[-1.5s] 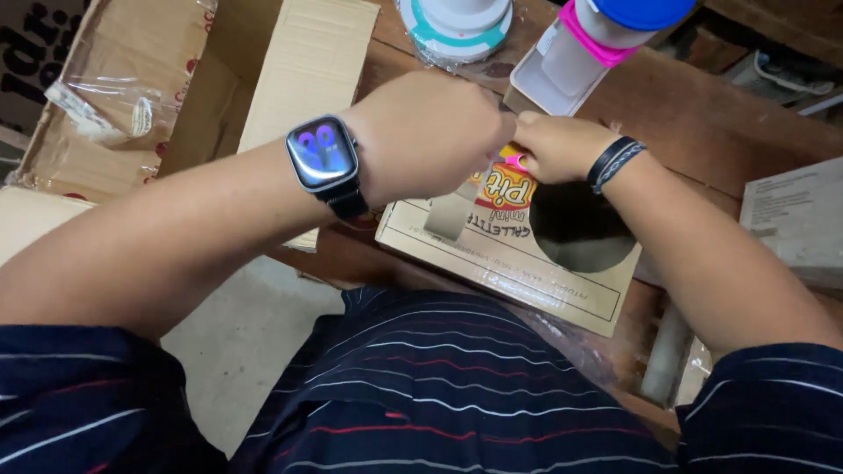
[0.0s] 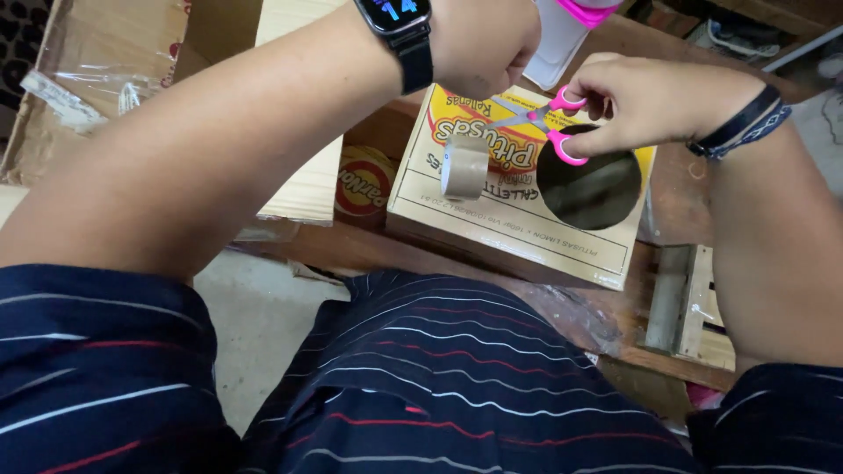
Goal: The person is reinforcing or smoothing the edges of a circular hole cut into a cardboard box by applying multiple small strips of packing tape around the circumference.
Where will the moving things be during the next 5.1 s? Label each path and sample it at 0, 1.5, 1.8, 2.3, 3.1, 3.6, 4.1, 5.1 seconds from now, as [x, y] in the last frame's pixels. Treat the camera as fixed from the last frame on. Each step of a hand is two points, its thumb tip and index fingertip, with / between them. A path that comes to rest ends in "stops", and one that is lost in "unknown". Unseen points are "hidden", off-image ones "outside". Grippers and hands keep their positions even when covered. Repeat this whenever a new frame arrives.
roll of packing tape: [465, 167] [468, 117] [489, 90] stops
pink-handled scissors: [540, 117] [539, 97] [532, 112] [522, 135] [493, 147] [476, 154] stops
small strip of clear tape: hidden hidden [475, 61] [518, 122] [644, 260] [664, 272] [623, 201] [605, 203]
left hand: [500, 49]/[492, 59] [486, 13]/[490, 28] [463, 68]/[466, 64] [493, 130]/[507, 121] [568, 166]/[595, 117] [550, 170]/[553, 139] [572, 124]/[565, 114] [602, 126]/[587, 109]
right hand: [565, 155]/[577, 118] [556, 121]/[577, 107] [538, 134]/[555, 125] [558, 126]/[559, 123] [649, 250]/[654, 242] [671, 250]/[672, 242] [638, 201]/[640, 193] [613, 207]/[621, 209]

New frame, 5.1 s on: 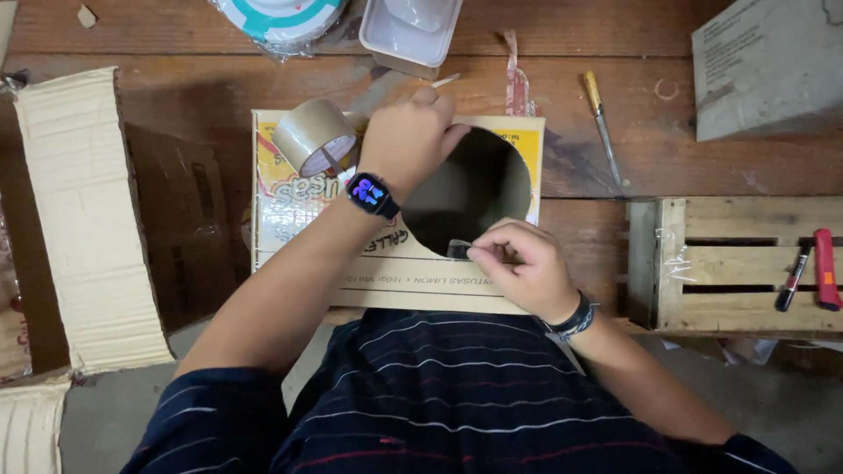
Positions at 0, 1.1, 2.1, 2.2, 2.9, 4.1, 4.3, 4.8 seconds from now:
small strip of clear tape: [460, 249] [464, 255] [493, 138] [490, 136] [490, 137] [484, 139] stops
left hand: [465, 129]/[438, 117] [481, 131]/[485, 124] [508, 159]/[515, 143] [495, 168]/[506, 149] [495, 147]/[497, 155] [502, 146]/[490, 171] [503, 149]/[500, 167] [497, 148]/[495, 164]
right hand: [472, 250]/[479, 253] [477, 257]/[482, 254] [502, 135]/[494, 130] [498, 132]/[495, 127] [496, 138]/[490, 129] [496, 137]/[486, 122] [509, 145]/[487, 118] [470, 112]/[510, 122]

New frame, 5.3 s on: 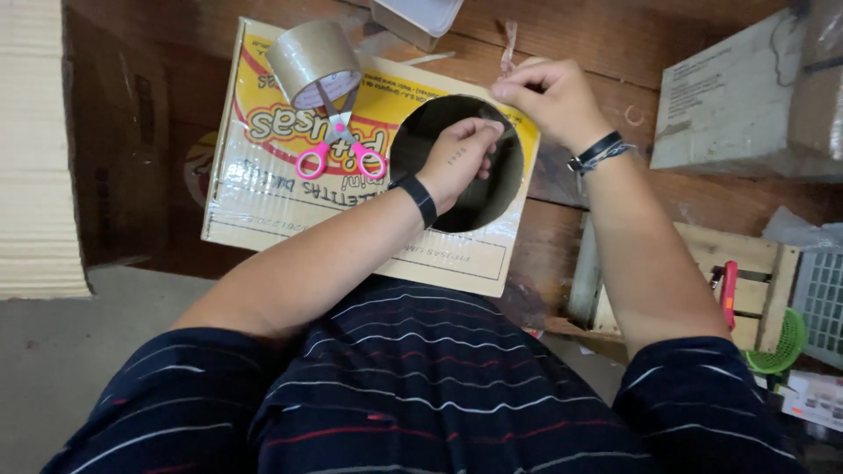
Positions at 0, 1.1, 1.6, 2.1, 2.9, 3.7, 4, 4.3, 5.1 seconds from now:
printed cardboard box with circular hole: [373, 158] [373, 158] [373, 158] [373, 158] [377, 162] [380, 174] [385, 180] stops
left hand: [500, 126]/[498, 140] [499, 105]/[485, 104] [487, 104]/[499, 100] [495, 95]/[509, 91] [490, 101]/[507, 88] [522, 115]/[516, 128] [551, 131]/[519, 150] [527, 101]/[528, 143] [539, 140]/[521, 171]
right hand: [493, 92]/[494, 88] [511, 118]/[513, 120] [525, 128]/[522, 113] [527, 115]/[523, 110] [520, 152]/[536, 105] [515, 183]/[553, 106] [522, 182]/[560, 109] [522, 185]/[552, 117] [534, 181]/[551, 111]

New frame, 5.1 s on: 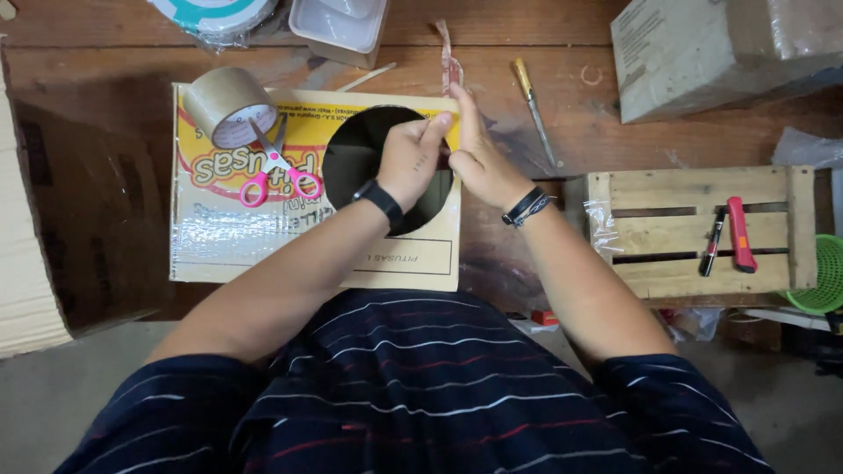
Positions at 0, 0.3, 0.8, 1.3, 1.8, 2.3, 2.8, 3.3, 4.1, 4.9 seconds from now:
printed cardboard box with circular hole: [316, 190] [318, 189] [316, 186] [319, 190] [328, 196] [330, 199] [333, 198] [329, 200] [287, 229] [286, 212]
left hand: [448, 116]/[441, 150] [447, 144]/[441, 170] [428, 152]/[433, 145] [415, 143]/[423, 144] [452, 186]/[450, 187] [441, 243]/[410, 245] [435, 305]/[413, 227] [420, 308]/[387, 262] [270, 310]/[249, 274] [273, 302]/[252, 271]
right hand: [457, 156]/[453, 85] [454, 153]/[454, 85] [465, 150]/[451, 78] [460, 149]/[450, 84] [458, 126]/[447, 81] [466, 123]/[454, 88] [452, 138]/[444, 107] [417, 231]/[438, 225] [313, 207]/[345, 216] [354, 223]/[359, 221]

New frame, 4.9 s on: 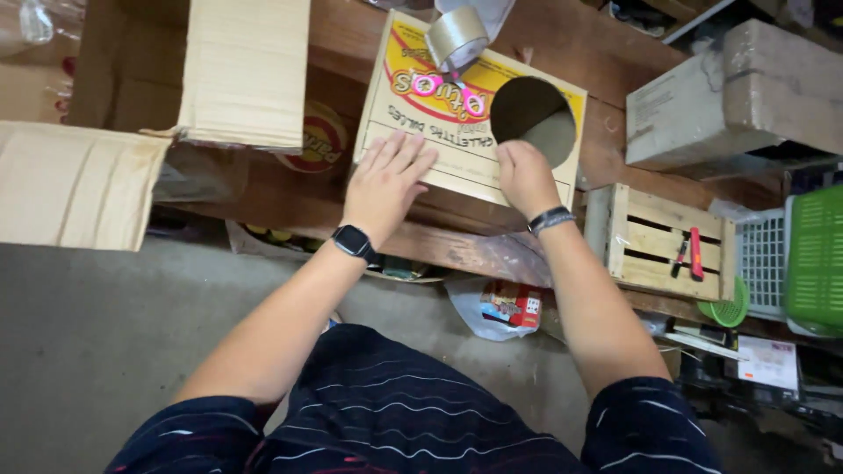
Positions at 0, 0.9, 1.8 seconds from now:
printed cardboard box with circular hole: [472, 116] [498, 117] [504, 109]
left hand: [424, 192]/[436, 152] [442, 183]/[446, 153] [434, 101]/[418, 80]
right hand: [500, 149]/[495, 152] [552, 163]/[568, 146] [571, 74]/[573, 63]

